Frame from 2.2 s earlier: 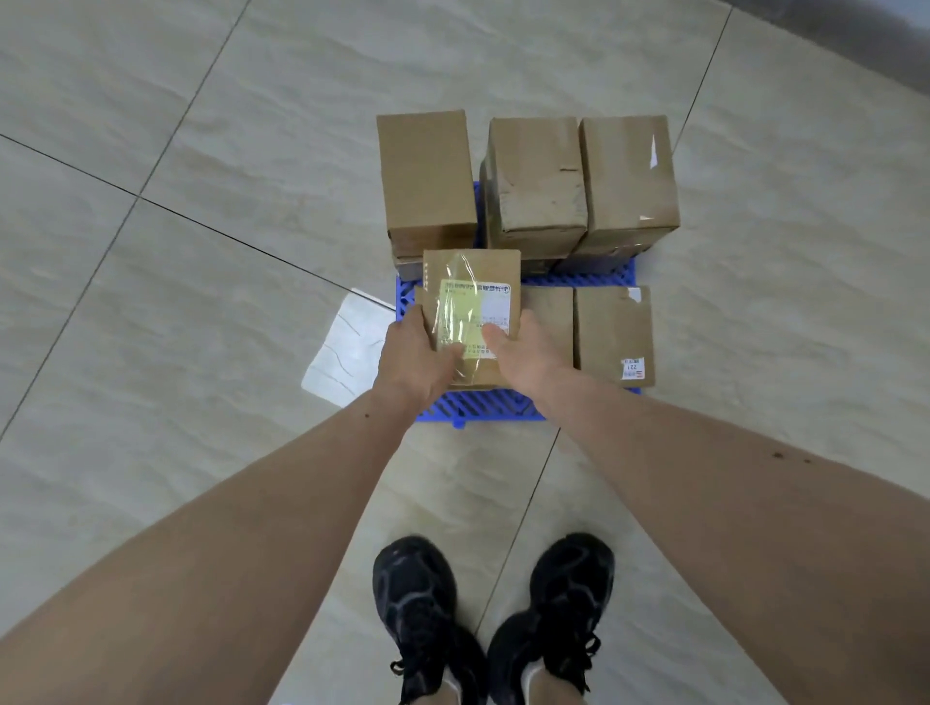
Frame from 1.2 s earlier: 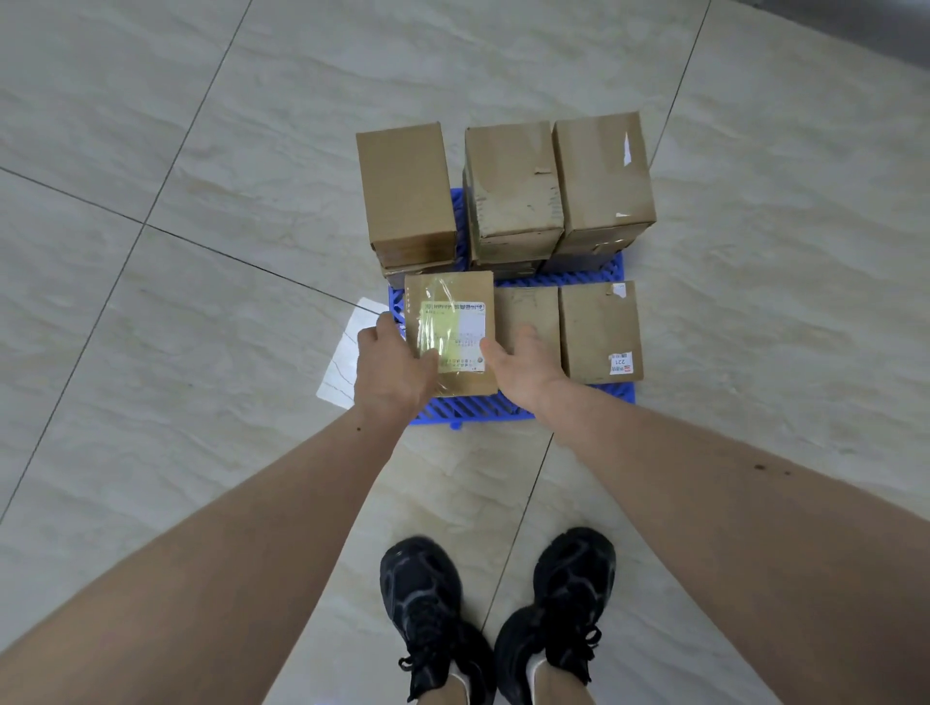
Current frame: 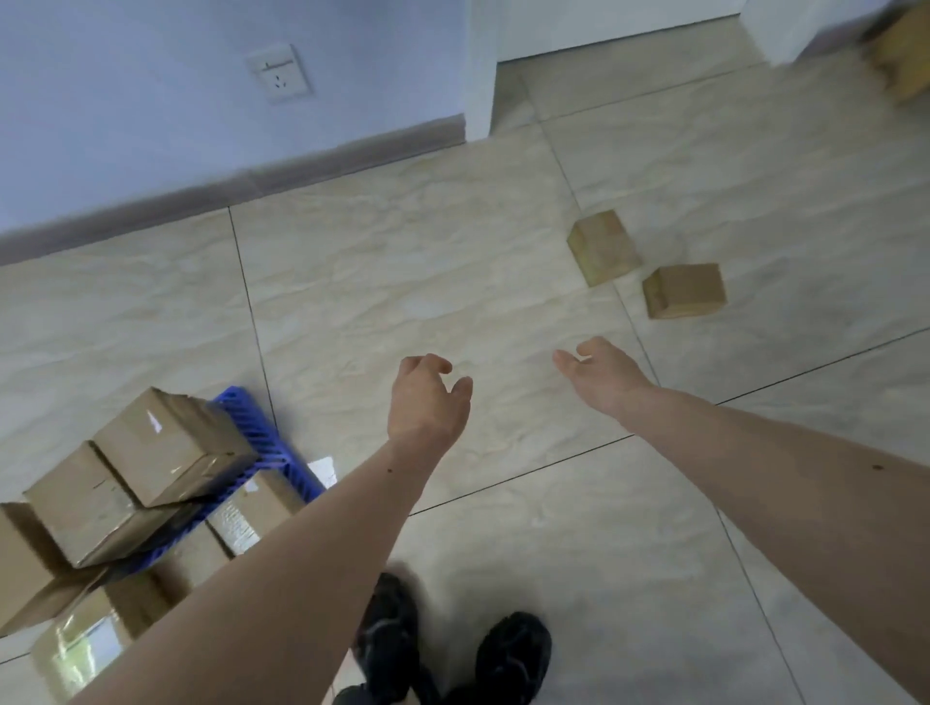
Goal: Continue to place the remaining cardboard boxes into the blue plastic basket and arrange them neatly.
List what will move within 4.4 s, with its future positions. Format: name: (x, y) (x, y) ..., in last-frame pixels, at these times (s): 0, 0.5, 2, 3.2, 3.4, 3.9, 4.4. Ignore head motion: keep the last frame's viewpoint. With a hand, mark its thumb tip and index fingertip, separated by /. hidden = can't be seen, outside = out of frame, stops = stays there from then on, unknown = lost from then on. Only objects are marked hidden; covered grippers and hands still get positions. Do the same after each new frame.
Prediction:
narrow taped cardboard box: (603, 247) (603, 247) (605, 226) (476, 349) (393, 442) (200, 601) (168, 586)
left hand: (462, 372)/(447, 363) (544, 231)/(527, 231) (602, 227)/(587, 238) (475, 366)/(460, 376) (382, 471)/(376, 479) (176, 644)/(169, 642) (144, 620)/(102, 612)
right hand: (554, 348)/(577, 348) (622, 220)/(634, 237) (619, 219)/(624, 229) (496, 340)/(497, 336) (408, 437)/(410, 421) (208, 603)/(222, 575) (175, 585)/(176, 576)

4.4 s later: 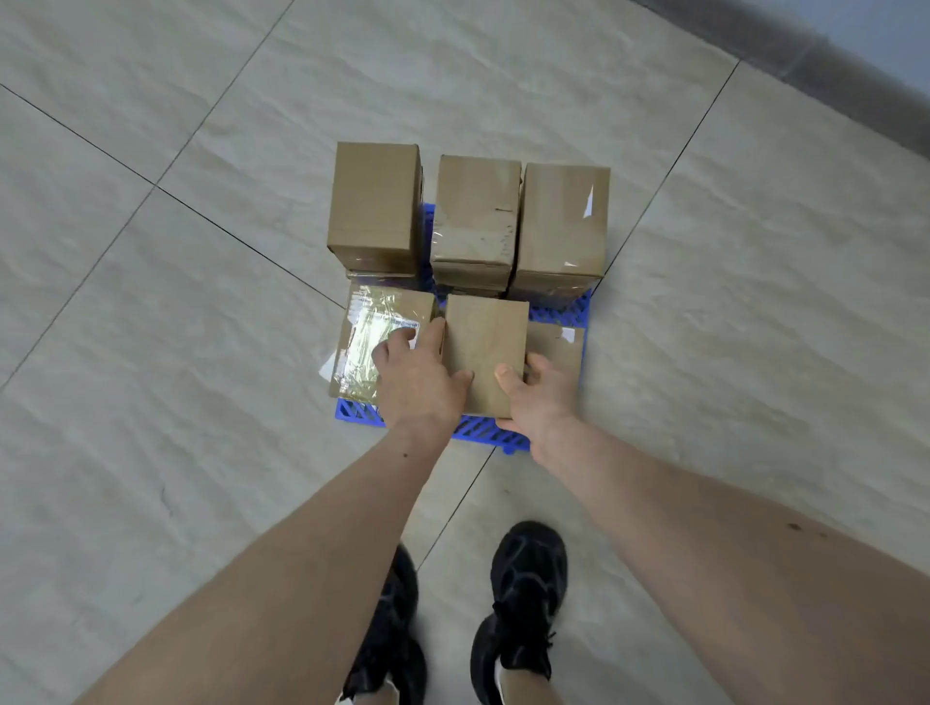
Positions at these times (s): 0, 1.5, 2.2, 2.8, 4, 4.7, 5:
narrow taped cardboard box: (484, 355) (464, 348) stops
left hand: (466, 367)/(439, 324) (705, 333)/(665, 284) outside outside outside outside outside
right hand: (500, 364)/(502, 356) (761, 393)/(747, 420) outside outside outside outside outside

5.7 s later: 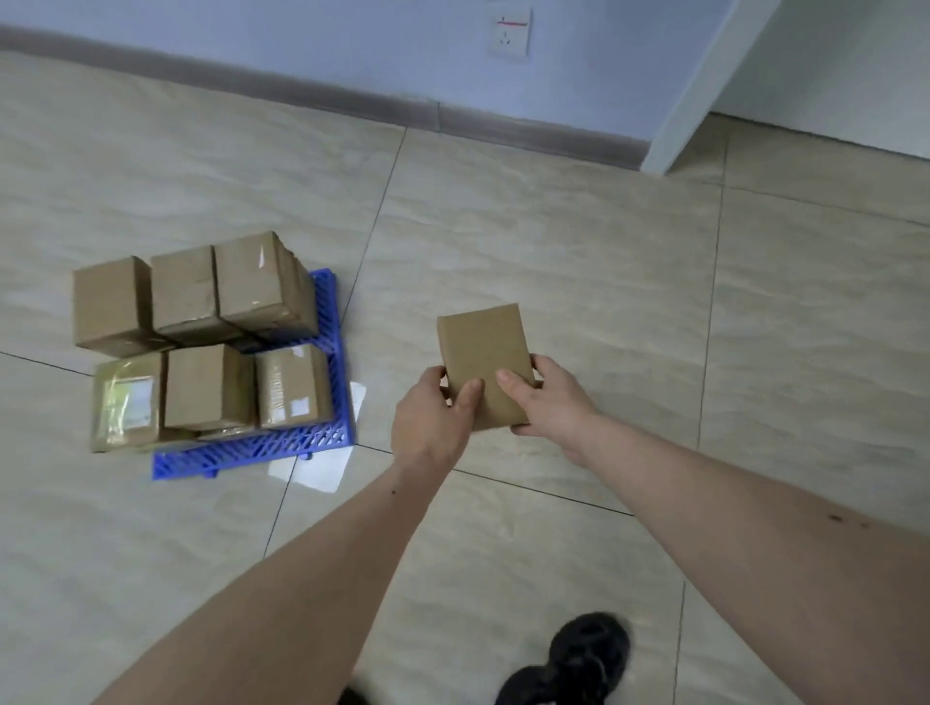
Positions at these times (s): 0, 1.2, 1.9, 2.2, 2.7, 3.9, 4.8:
plain brown cardboard box: (485, 365) (264, 377) (257, 378) (433, 196) stops
blue plastic slatted tray: (247, 378) (247, 378) (247, 378) (247, 378) (247, 378) (247, 378) (228, 327)
left hand: (475, 377)/(453, 370) (235, 388)/(234, 387) (224, 390)/(224, 391) (212, 428)/(216, 421) (221, 481)/(227, 466) (193, 464)/(190, 452) (153, 394)/(147, 378)
right hand: (498, 371)/(511, 360) (274, 382)/(289, 377) (269, 385)/(304, 376) (284, 425)/(326, 413) (296, 469)/(307, 432) (295, 455)/(298, 448) (237, 414)/(245, 408)

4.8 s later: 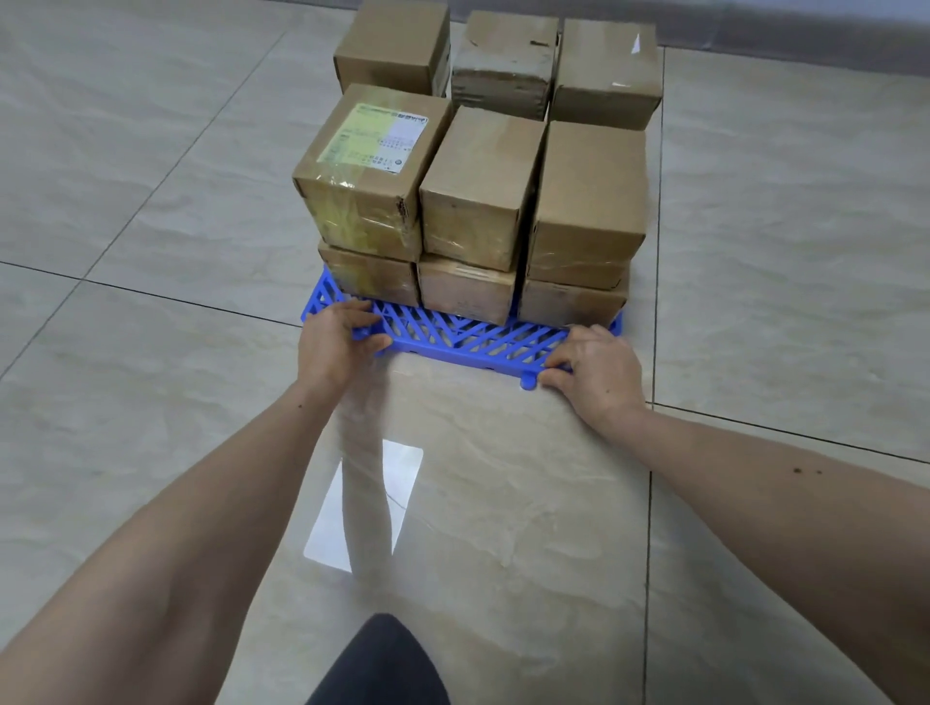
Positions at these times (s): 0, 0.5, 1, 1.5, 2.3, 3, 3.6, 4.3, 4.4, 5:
blue plastic slatted tray: (480, 253) (480, 250) (483, 231) (489, 178) (502, 123) (509, 83) (510, 76) (512, 71) (515, 62) (515, 62)
left hand: (388, 339)/(373, 316) (377, 332)/(351, 302) (388, 307)/(357, 285) (402, 247)/(381, 245) (419, 175)/(406, 173) (420, 133)/(420, 125) (425, 131)/(424, 121) (425, 131)/(424, 115) (425, 122)/(422, 107) outside
right hand: (539, 367)/(545, 361) (549, 365)/(562, 350) (550, 339)/(571, 334) (553, 270)/(572, 271) (565, 198)/(579, 192) (561, 152)/(574, 155) (569, 144)/(580, 147) (581, 139)/(585, 141) (587, 129)/(589, 130) outside

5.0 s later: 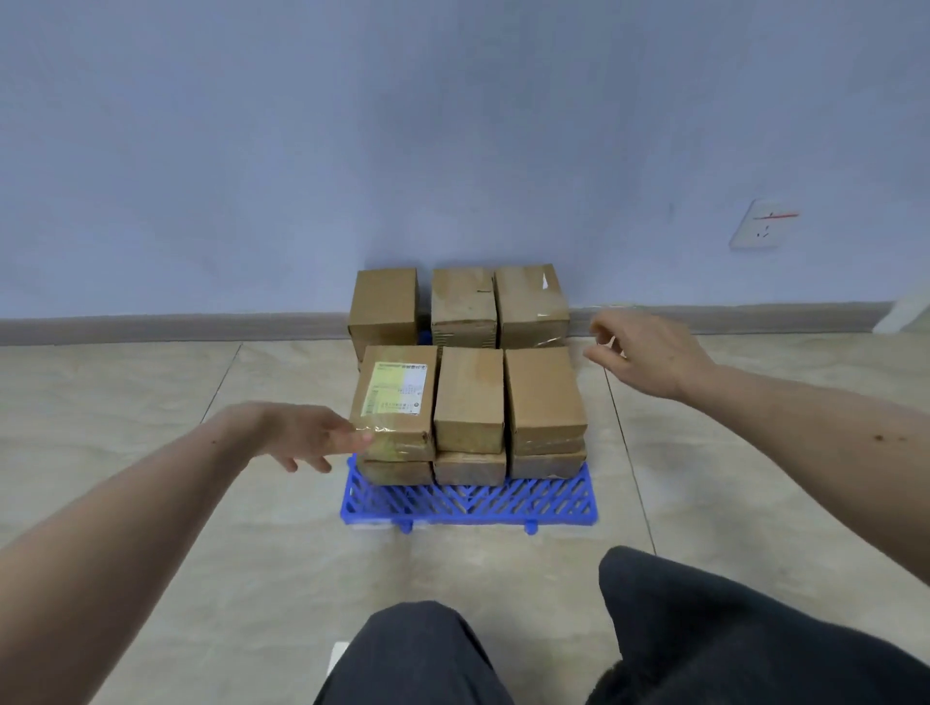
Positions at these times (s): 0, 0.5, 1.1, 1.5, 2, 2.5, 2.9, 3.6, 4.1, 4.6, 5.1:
left hand: (379, 432)/(364, 452) (394, 263)/(350, 269) (398, 308)/(381, 321) (397, 313)/(390, 327) (406, 310)/(397, 326) (407, 311)/(399, 328) (411, 300)/(371, 284) (443, 337)/(423, 267) (443, 323)/(412, 263) (402, 304)/(380, 320) (404, 303)/(390, 321)
right hand: (586, 347)/(601, 344) (539, 267)/(569, 265) (523, 297)/(542, 322) (521, 297)/(533, 323) (514, 295)/(528, 321) (516, 293)/(528, 315) (511, 282)/(563, 284) (483, 334)/(517, 277) (480, 321)/(524, 273) (513, 291)/(552, 297) (509, 290)/(559, 297)

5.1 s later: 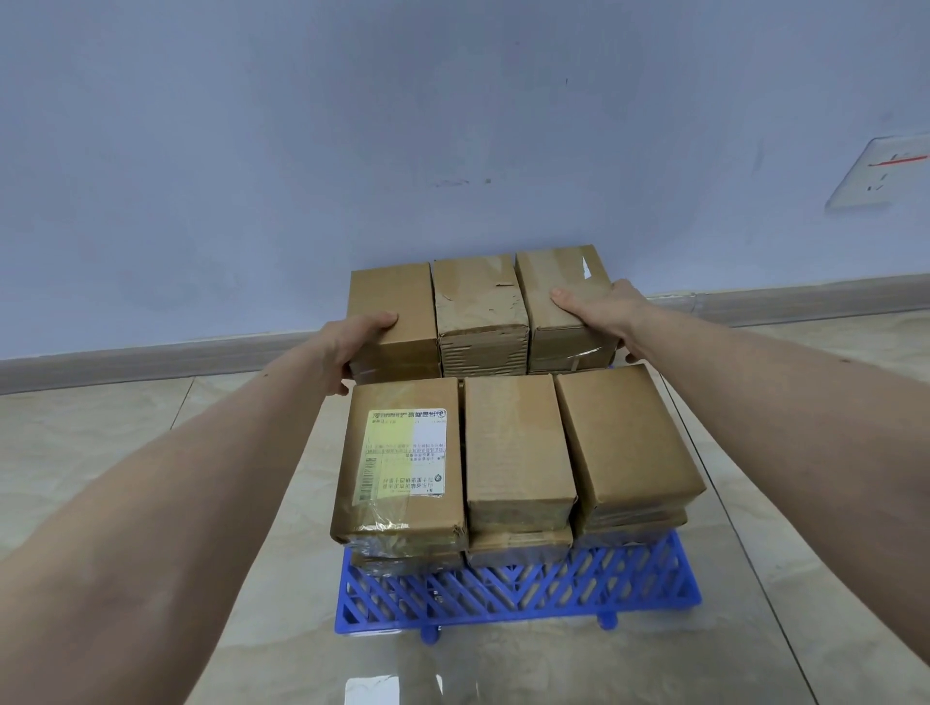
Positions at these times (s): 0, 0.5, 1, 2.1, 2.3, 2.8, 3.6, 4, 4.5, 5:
left hand: (401, 315)/(383, 340) (376, 347)/(335, 368) (388, 457)/(408, 478) (409, 435)/(359, 396) (444, 497)/(395, 374) (460, 540)/(445, 405) (501, 542)/(503, 414) (495, 525)/(506, 424) (555, 535)/(549, 408) (628, 525)/(631, 404)
right hand: (547, 286)/(607, 290) (579, 296)/(642, 313) (590, 399)/(625, 423) (563, 375)/(610, 338) (530, 391)/(552, 342) (503, 418)/(515, 370) (544, 373)/(558, 365) (551, 375)/(569, 378) (568, 340)/(580, 361) (582, 337)/(582, 372)

